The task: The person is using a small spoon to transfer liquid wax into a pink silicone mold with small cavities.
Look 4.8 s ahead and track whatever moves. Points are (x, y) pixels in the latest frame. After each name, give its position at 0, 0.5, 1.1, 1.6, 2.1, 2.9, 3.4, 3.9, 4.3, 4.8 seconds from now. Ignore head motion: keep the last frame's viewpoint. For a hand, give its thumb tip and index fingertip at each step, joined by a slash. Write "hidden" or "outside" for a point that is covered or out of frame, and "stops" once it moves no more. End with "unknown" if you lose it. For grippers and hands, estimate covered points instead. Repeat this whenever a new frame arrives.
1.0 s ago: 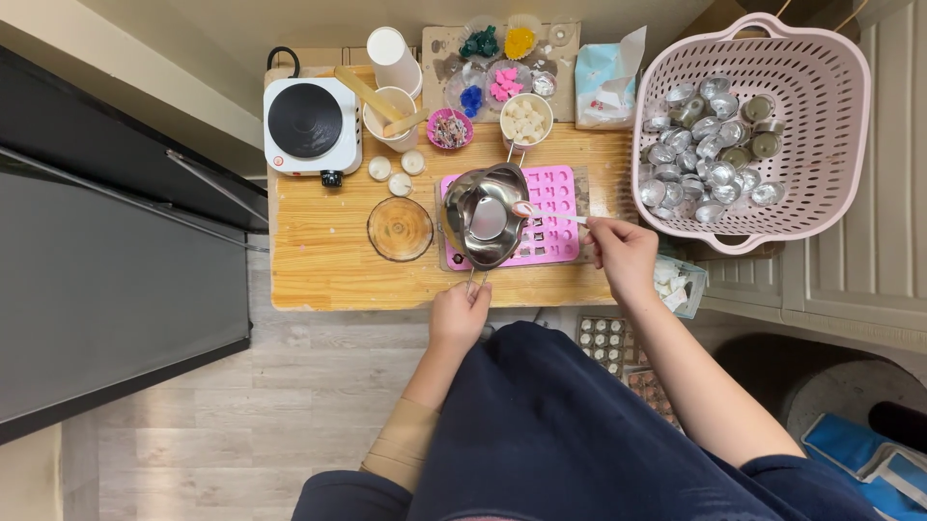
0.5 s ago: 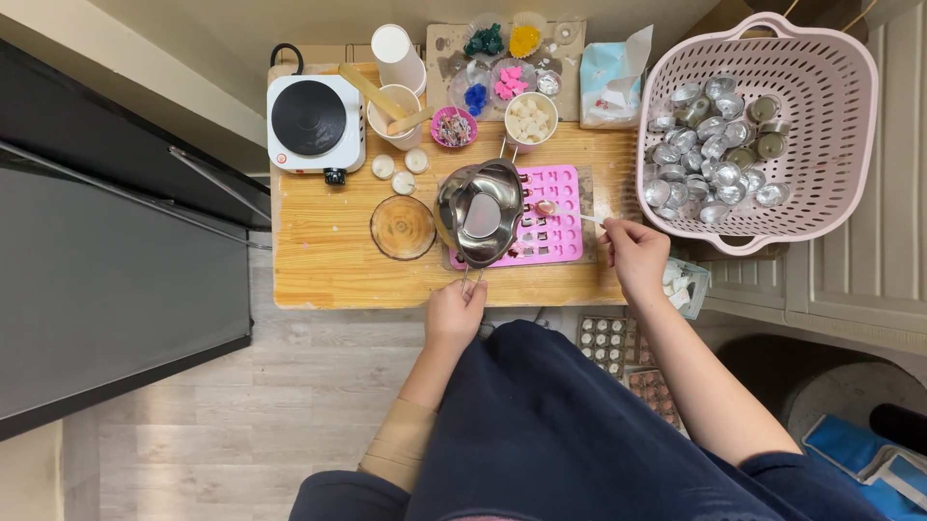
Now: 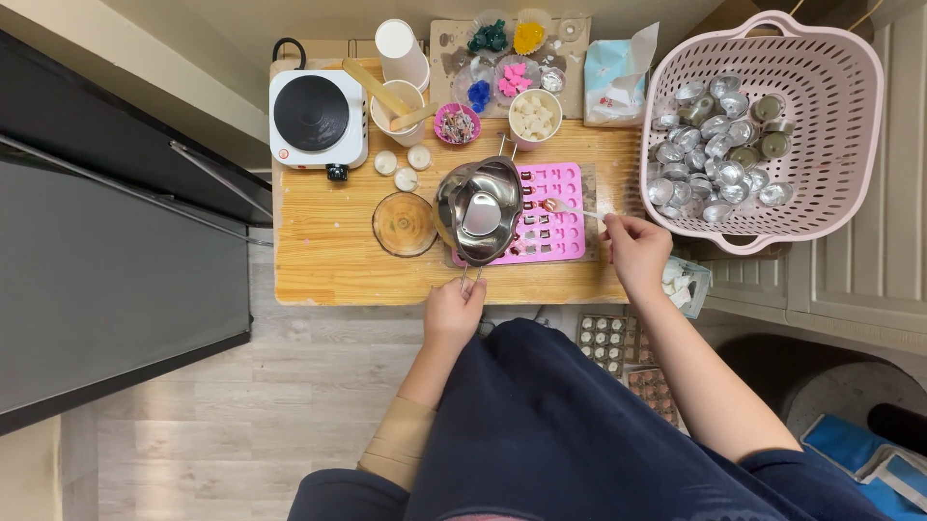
small metal spoon: (578, 211) (575, 209) (571, 212) (570, 209) (537, 217) (540, 213) (572, 203) stops
right hand: (609, 216)/(603, 226) (601, 213)/(598, 222) (584, 224)/(586, 221) (594, 219)/(596, 218) (565, 222)/(567, 221) (580, 218)/(573, 222) (613, 212)/(604, 218) (613, 209)/(606, 220) (610, 202)/(604, 215) (601, 204)/(600, 207)

